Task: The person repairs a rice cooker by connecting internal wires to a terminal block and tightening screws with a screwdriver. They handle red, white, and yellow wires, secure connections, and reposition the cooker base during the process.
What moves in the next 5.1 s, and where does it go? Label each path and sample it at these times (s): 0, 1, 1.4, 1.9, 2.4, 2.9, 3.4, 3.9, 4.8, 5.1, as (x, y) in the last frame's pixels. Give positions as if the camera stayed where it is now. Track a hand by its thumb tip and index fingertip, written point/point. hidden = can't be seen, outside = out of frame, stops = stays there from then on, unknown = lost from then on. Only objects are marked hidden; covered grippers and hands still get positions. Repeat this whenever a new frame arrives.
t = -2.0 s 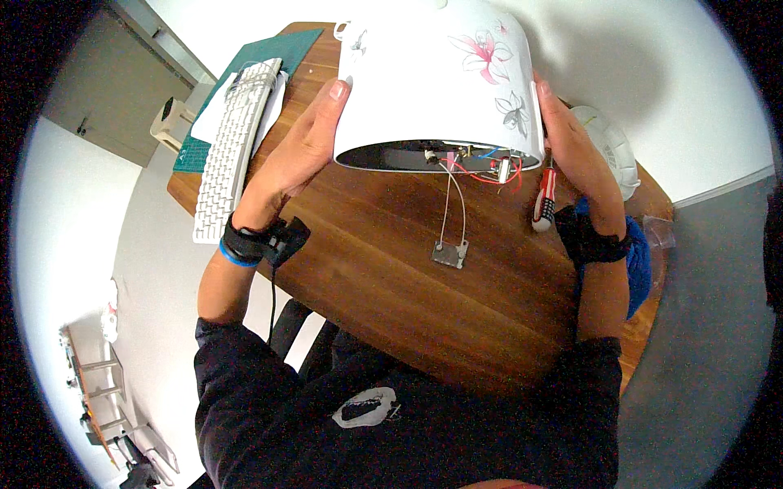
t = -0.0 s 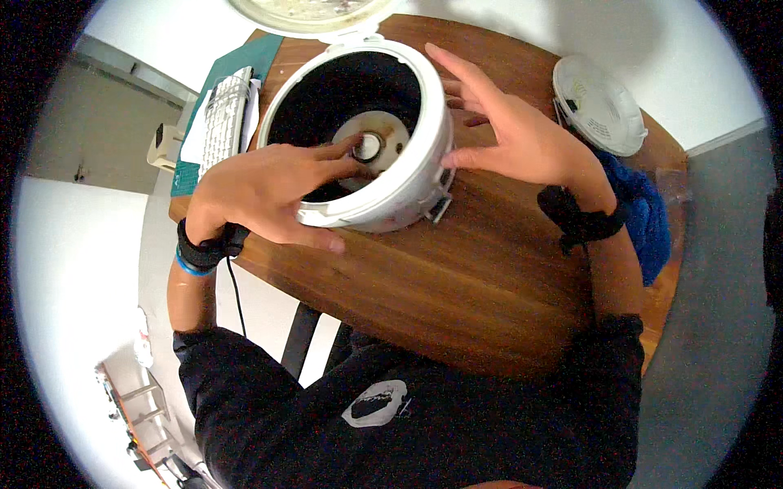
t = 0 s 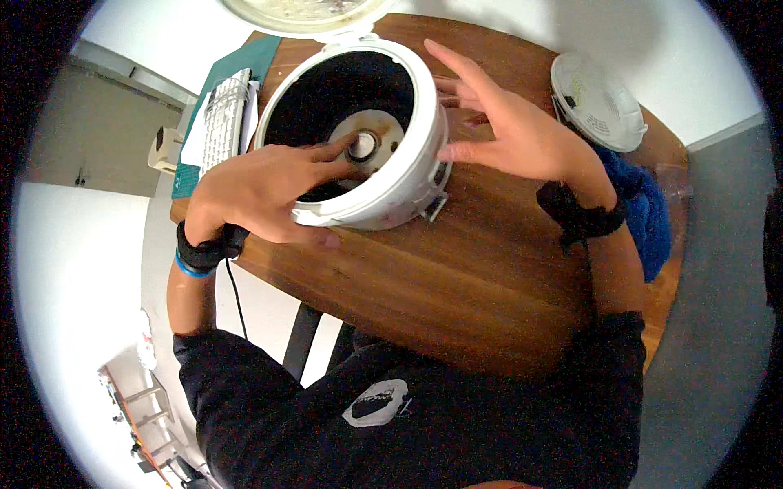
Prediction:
white floral rice cooker: (356, 134) (341, 113) (336, 101) (314, 66) stops
round white vented base cover: (597, 103) (597, 103) (597, 103) (597, 103) (596, 101) (560, 69) (424, 101) (421, 106) (414, 129) (414, 126)
left hand: (331, 240)/(360, 165) (274, 146)/(285, 143) (238, 121)/(274, 105) (245, 96)/(221, 61) (447, 181)/(452, 127) (415, 118)/(400, 100) (374, 94)/(364, 76) (386, 114)/(382, 93) (389, 83)/(387, 68) (392, 83)/(391, 72)
right hand: (445, 154)/(432, 51) (427, 196)/(407, 127) (488, 191)/(472, 167) (561, 120)/(572, 93) (566, 65)/(564, 55) (551, 40)/(547, 32) (419, 119)/(424, 104) (407, 113)/(410, 107) (400, 82)/(399, 84) (402, 79)/(398, 81)

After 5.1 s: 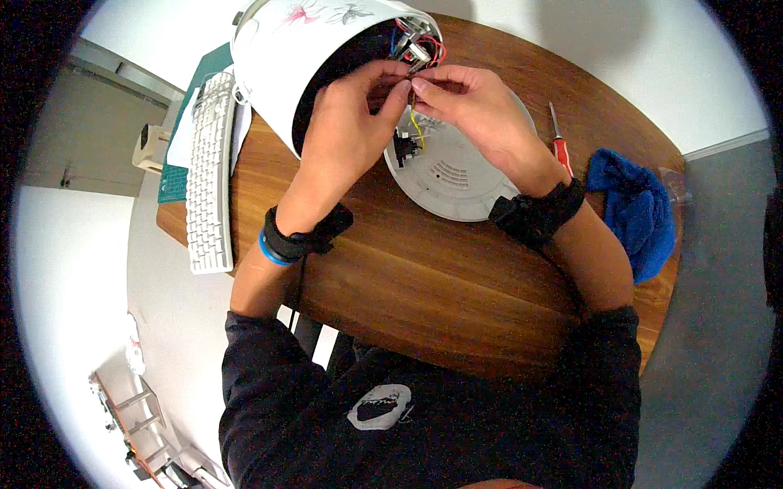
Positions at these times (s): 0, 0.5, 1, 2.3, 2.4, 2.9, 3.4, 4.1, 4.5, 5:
right hand: (417, 81)/(409, 82) (415, 86)/(412, 86) (416, 94)/(416, 87) (418, 88)/(422, 80) (419, 87)/(423, 77) (420, 89)/(427, 82) (422, 90)/(425, 81) (412, 96)/(417, 84) (592, 116)/(600, 117) (653, 205)/(653, 192)

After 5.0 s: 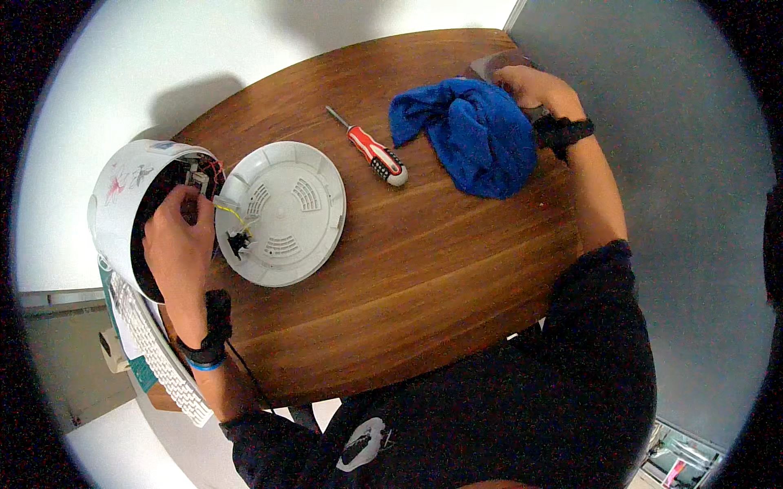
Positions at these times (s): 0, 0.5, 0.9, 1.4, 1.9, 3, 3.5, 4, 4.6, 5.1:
small metal screw: hidden hidden hidden (217, 186) (231, 184) (242, 199) stops
left hand: (201, 197)/(193, 195) (208, 194)/(199, 188) (210, 194)/(202, 188) (208, 194)/(205, 189) (213, 196)/(205, 189) (229, 212)/(226, 199) (231, 209)/(213, 190) (232, 205)/(211, 186) (232, 207)/(208, 191) (243, 204)/(215, 190)
right hand: (506, 100)/(499, 89) (477, 92)/(470, 83) (328, 131)/(324, 118) (226, 184)/(220, 174) (239, 188)/(235, 175) (250, 198)/(245, 188) (243, 193)/(237, 179) (243, 195)/(234, 185) (242, 199)/(233, 187) (246, 198)/(239, 184)

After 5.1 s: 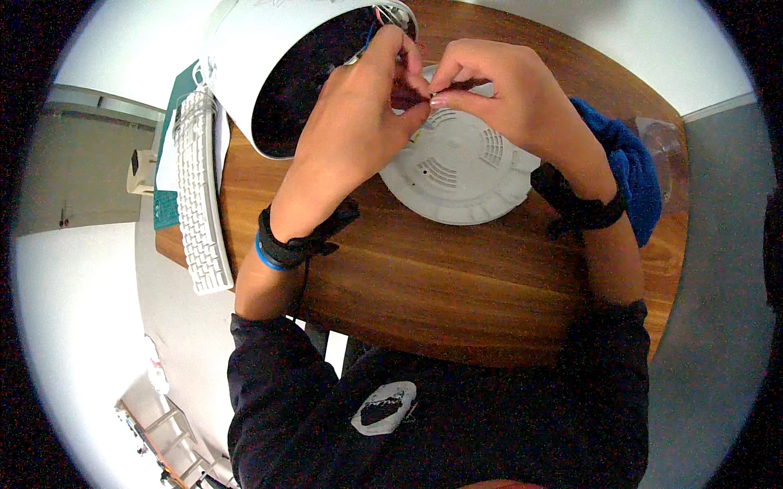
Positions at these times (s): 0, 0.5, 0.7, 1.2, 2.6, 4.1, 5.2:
round white vented base cover: (460, 147) (463, 151) (470, 164) (476, 176) (474, 160) (459, 151) (456, 153)
small metal screw: (432, 97) (442, 105) (444, 115) (442, 117) (416, 87) (406, 66) (410, 63)
left hand: (431, 106)/(415, 70) (432, 115)/(423, 67) (431, 128)/(425, 73) (434, 130)/(426, 77) (377, 89)/(358, 65) (403, 76)/(395, 59) (403, 67)/(398, 58)
right hand: (440, 103)/(441, 83) (454, 110)/(445, 86) (460, 123)/(454, 98) (459, 122)/(443, 101) (426, 90)/(433, 81) (417, 70)/(421, 57) (421, 68)/(423, 54)

